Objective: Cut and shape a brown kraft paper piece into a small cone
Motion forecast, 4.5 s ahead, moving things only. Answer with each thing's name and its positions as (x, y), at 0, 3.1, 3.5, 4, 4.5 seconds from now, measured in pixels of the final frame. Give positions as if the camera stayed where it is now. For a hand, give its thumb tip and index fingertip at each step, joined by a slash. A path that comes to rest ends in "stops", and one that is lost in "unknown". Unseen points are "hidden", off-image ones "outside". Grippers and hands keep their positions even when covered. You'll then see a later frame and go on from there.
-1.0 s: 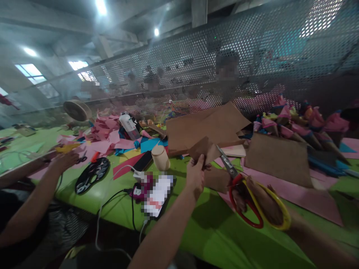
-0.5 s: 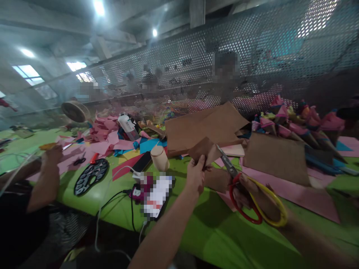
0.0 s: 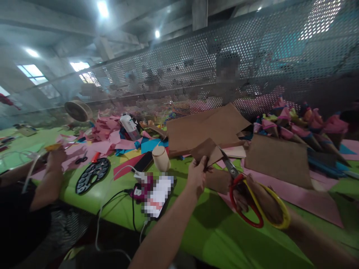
red and yellow scissors: (242, 186) (246, 180) (246, 179) (252, 170) (257, 163)
brown kraft paper piece: (206, 152) (216, 159) (219, 159) (210, 155) (218, 160)
left hand: (209, 153)/(205, 158) (220, 160)/(215, 160) (222, 163)/(218, 163) (210, 157)/(207, 157) (222, 165)/(217, 165)
right hand: (240, 177)/(242, 198) (246, 167)/(240, 188) (243, 168)/(245, 192) unknown

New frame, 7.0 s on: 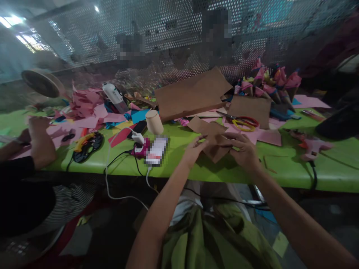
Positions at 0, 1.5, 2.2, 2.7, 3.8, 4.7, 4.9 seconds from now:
right hand: (229, 147)/(219, 146) (221, 147)/(225, 141) (225, 151)/(217, 148) (219, 151)/(216, 150) (226, 141)/(231, 147) stops

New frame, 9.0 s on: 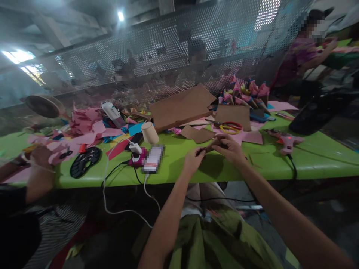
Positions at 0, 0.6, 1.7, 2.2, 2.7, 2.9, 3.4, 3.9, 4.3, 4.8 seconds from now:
left hand: (205, 151)/(208, 150) (204, 151)/(208, 149) (203, 151)/(207, 149) (202, 149)/(205, 147) (204, 149)/(207, 143) (204, 150)/(207, 142) (204, 151)/(209, 145) stops

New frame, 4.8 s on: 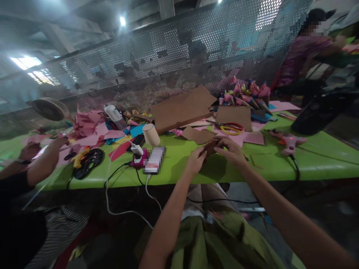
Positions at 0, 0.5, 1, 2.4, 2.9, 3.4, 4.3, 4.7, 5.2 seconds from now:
brown kraft paper piece: (210, 146) (211, 149) (216, 147) (210, 147) (210, 147) (210, 148) (214, 147) (216, 147) (218, 146)
left hand: (206, 151)/(211, 148) (203, 152)/(210, 144) (209, 156)/(212, 143) (203, 151)/(201, 151) (203, 150)/(201, 151) (205, 150)/(203, 149) (205, 152)/(209, 150) stops
right hand: (214, 148)/(218, 150) (213, 147)/(215, 149) (217, 144)/(216, 145) (215, 144)/(216, 147) (215, 145)/(216, 147) (214, 145)/(214, 147) (217, 145)/(216, 145) (218, 145)/(218, 144) (223, 136)/(217, 144)

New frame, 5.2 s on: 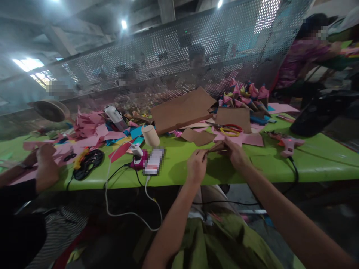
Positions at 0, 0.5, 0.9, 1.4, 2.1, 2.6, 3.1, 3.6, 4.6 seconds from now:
left hand: (204, 155)/(209, 151) (206, 151)/(206, 151) (202, 150)/(202, 152) (201, 154)/(204, 151) (203, 152)/(203, 151) (204, 151)/(205, 153) (203, 151)/(204, 152) (201, 151)/(202, 155) (203, 151)/(205, 153)
right hand: (223, 138)/(216, 145) (215, 146)/(215, 148) stops

